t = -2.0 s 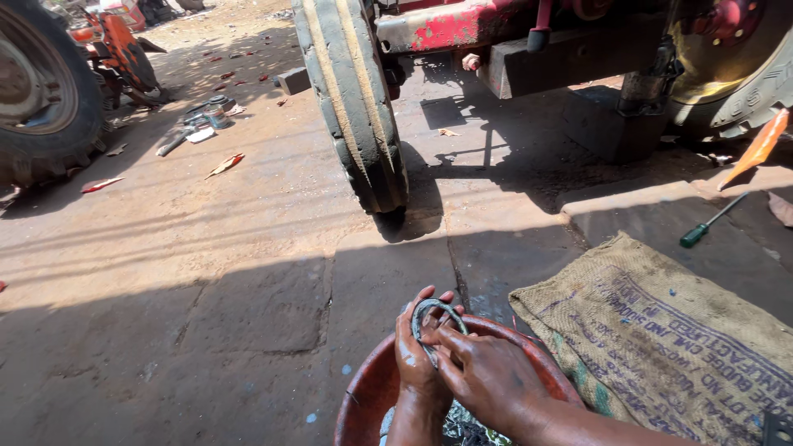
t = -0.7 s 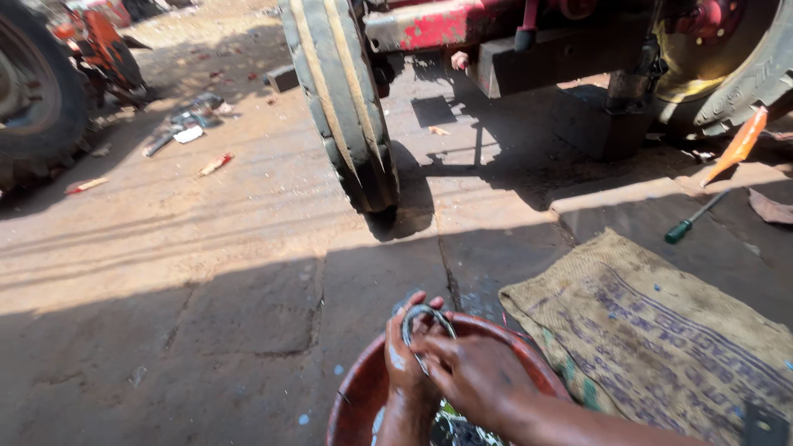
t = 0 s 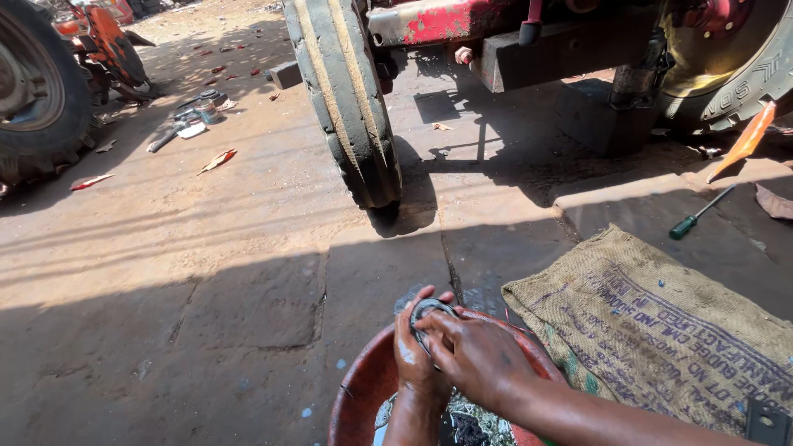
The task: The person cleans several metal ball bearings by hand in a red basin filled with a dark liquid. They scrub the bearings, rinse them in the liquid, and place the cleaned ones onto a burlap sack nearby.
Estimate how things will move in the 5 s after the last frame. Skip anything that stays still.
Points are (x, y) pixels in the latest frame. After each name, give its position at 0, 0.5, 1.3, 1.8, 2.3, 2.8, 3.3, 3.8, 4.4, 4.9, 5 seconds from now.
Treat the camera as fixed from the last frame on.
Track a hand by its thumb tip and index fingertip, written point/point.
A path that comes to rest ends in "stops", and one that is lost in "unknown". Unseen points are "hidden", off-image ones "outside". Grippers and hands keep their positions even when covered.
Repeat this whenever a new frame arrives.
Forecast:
dark metal seal ring: (435, 331) (434, 330) (441, 328) (430, 345) (426, 362) (425, 365) (412, 363) (418, 361) (426, 348) (427, 344) (435, 339)
screwdriver with translucent green handle: hidden (504, 391) (537, 339) (583, 355) (583, 375) (591, 375) (543, 382) hidden hidden hidden hidden
left hand: (404, 307)/(428, 289) (388, 296)/(423, 280) (393, 289)/(446, 275) (399, 314)/(424, 306) (402, 331)/(422, 323) (404, 333)/(419, 324) (383, 337)/(406, 325) (380, 339)/(414, 323) (386, 324)/(419, 308) (392, 322)/(424, 303) (392, 321)/(421, 302)
right hand: (431, 344)/(420, 325) (462, 351)/(460, 343) (474, 312)/(489, 330) (496, 366)/(517, 335) (537, 435)/(553, 397) (513, 404)/(557, 394) (491, 392)/(494, 384) (438, 393)/(413, 370) (432, 383)/(413, 358) (425, 371)/(411, 347) (429, 369)/(414, 342)

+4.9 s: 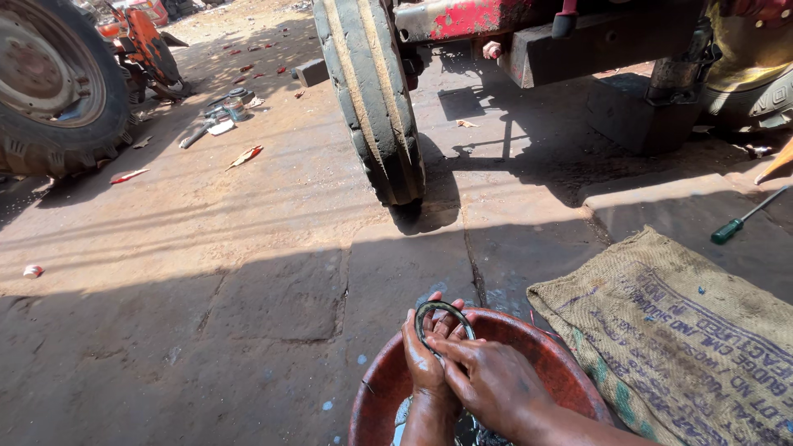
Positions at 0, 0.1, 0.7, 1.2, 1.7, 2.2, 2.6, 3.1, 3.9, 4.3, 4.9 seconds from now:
dark metal seal ring: (445, 333) (453, 329) (452, 333) (443, 328) (452, 336) (451, 328) (457, 337) (456, 343) (463, 350) (458, 334) (441, 332)
left hand: (410, 310)/(443, 293) (410, 309)/(440, 291) (418, 315)/(448, 298) (408, 307)/(439, 289) (412, 306)/(443, 288) (417, 308)/(450, 291) (424, 314)/(455, 298) (428, 319)/(456, 305) (426, 316)/(457, 303) (425, 301)/(454, 290) (407, 304)/(432, 294)
right hand: (443, 359)/(429, 335) (447, 358)/(432, 331) (445, 349)/(433, 328) (448, 363)/(431, 337) (449, 353)/(436, 331) (447, 350)/(437, 328) (455, 365)/(440, 338) (454, 366)/(436, 339) (455, 374)/(440, 349) (463, 372)/(447, 342) (458, 355)/(446, 334)

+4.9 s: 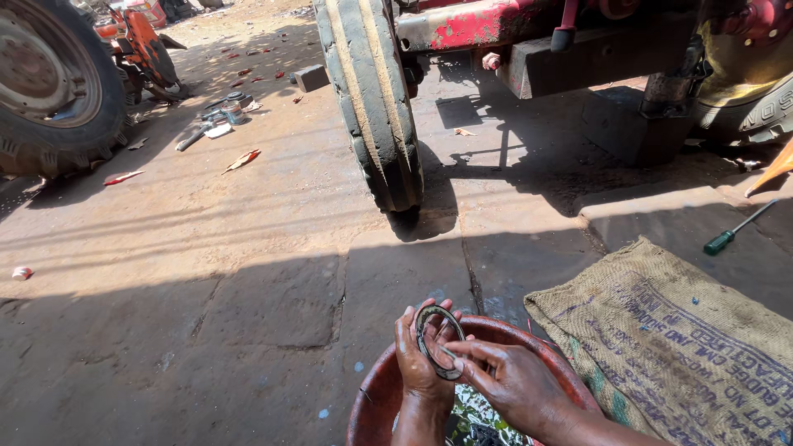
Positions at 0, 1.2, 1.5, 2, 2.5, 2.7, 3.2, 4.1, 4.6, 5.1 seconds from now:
dark metal seal ring: (440, 341) (443, 348) (444, 349) (447, 342) (453, 347) (455, 355) (460, 358) (473, 369) stops
screwdriver with translucent green handle: hidden (535, 360) (528, 371) (532, 376) (536, 382) (543, 393) (549, 383) (559, 365) (556, 368) (552, 376)
left hand: (406, 313)/(431, 303) (409, 319)/(439, 307) (414, 318)/(440, 303) (411, 313)/(442, 301) (428, 322)/(448, 306) (433, 324)/(453, 308) (436, 326)/(461, 311) (445, 332)/(474, 327) (446, 333)/(475, 323) (445, 329)/(478, 322)
right hand: (459, 363)/(445, 343) (465, 359)/(443, 326) (465, 371)/(437, 341) (450, 374)/(444, 360) (453, 364)/(448, 347) (460, 366)/(448, 349) (459, 362)/(462, 356) (474, 360)/(465, 344) (467, 351)/(460, 340) (474, 354)/(464, 339)

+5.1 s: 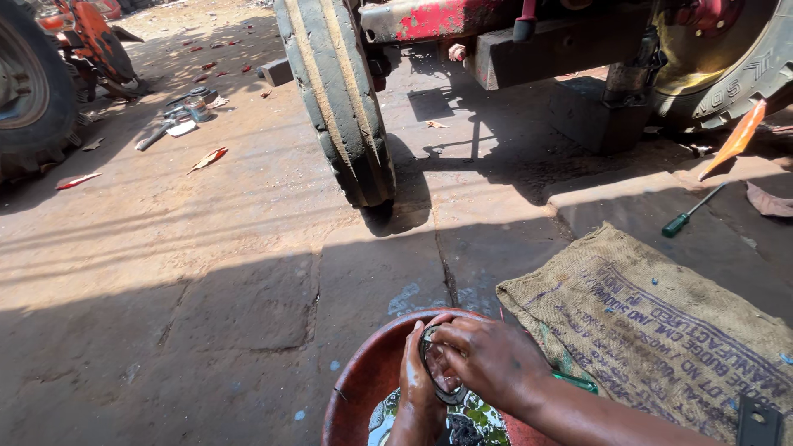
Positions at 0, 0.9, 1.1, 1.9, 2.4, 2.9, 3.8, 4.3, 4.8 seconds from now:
dark metal seal ring: (444, 364) (424, 350) (425, 344) (421, 340) (423, 342) (423, 336) (427, 341) (410, 341) (416, 342)
screwdriver with translucent green handle: (520, 365) (517, 398) (514, 396) hidden hidden hidden hidden hidden (514, 400)
left hand: (419, 324)/(451, 315) (386, 317)/(419, 304) (385, 317)/(413, 301) (382, 312)/(411, 294) (384, 317)/(411, 300) (384, 313)/(412, 296) (388, 316)/(419, 299) (368, 312)/(396, 296) (376, 311)/(405, 297)
right hand: (444, 348)/(434, 333) (435, 386)/(419, 366) (432, 381)/(411, 347) (417, 374)/(400, 336) (424, 375)/(406, 343) (421, 372)/(409, 347) (426, 373)/(417, 352) (425, 384)/(415, 363) (436, 393)/(407, 350)

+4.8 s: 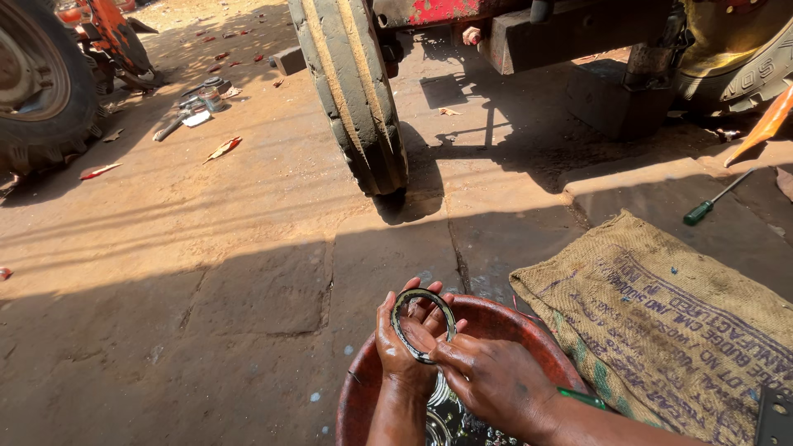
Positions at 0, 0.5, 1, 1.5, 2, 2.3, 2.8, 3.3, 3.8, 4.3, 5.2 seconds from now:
dark metal seal ring: (424, 326) (434, 328) (427, 319) (436, 329) (414, 346) (416, 353) (421, 338) (423, 327) (422, 327) (427, 315) (420, 315)
screwdriver with translucent green handle: (523, 383) (524, 378) (521, 365) (517, 353) (605, 386) (632, 366) (509, 351) hidden hidden hidden hidden
left hand: (384, 295)/(413, 281) (393, 297)/(423, 282) (386, 294)/(406, 278) (399, 295)/(430, 289) (387, 316)/(401, 313) (384, 319)/(398, 316) (386, 313)/(413, 301) (393, 295)/(412, 287) (384, 298)/(409, 286) (386, 293)/(412, 278) (389, 295)/(412, 278)
right hand: (444, 375)/(415, 333) (437, 368)/(422, 342) (431, 357)/(426, 334) (440, 357)/(435, 341) (553, 406)/(558, 397) (578, 388)/(591, 386) (471, 344)/(462, 328) (438, 366)/(421, 338) (436, 372)/(410, 343) (418, 343)/(406, 327) (420, 343)/(410, 327)

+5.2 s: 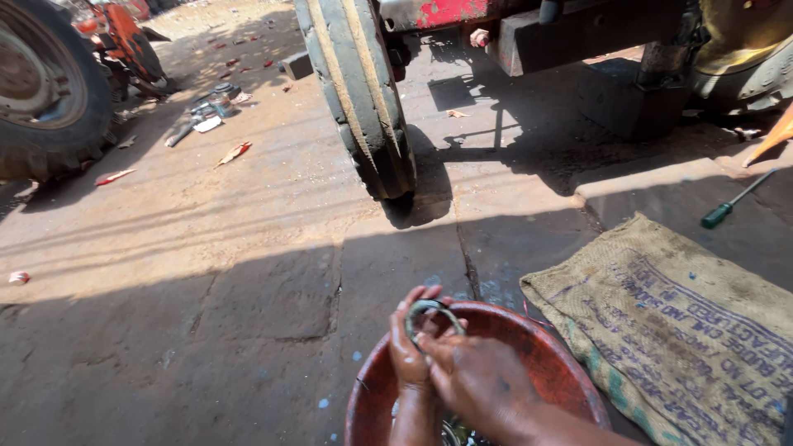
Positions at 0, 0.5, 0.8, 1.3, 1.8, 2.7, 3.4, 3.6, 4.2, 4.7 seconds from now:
dark metal seal ring: (436, 332) (435, 345) (442, 352) (443, 351) (439, 351) (445, 349) (438, 363) (418, 387) (410, 375) (408, 382)
screwdriver with translucent green handle: hidden (481, 394) (490, 400) (495, 401) (489, 399) hidden (523, 370) (551, 414) hidden hidden
left hand: (404, 311)/(427, 293) (408, 316)/(430, 297) (409, 319)/(433, 300) (412, 320)/(434, 302) (414, 318)/(437, 301) (415, 325)/(440, 309) (398, 326)/(433, 317) (386, 348)/(405, 345) (393, 341)/(401, 346) (386, 348)/(394, 356)
right hand: (437, 363)/(426, 346) (438, 374)/(422, 352) (443, 379)/(436, 366) (442, 381)/(431, 363) (447, 383)/(430, 357) (442, 368)/(429, 347) (486, 359)/(485, 345) (503, 410)/(499, 393) (473, 436)/(451, 408) (488, 410)/(481, 399)

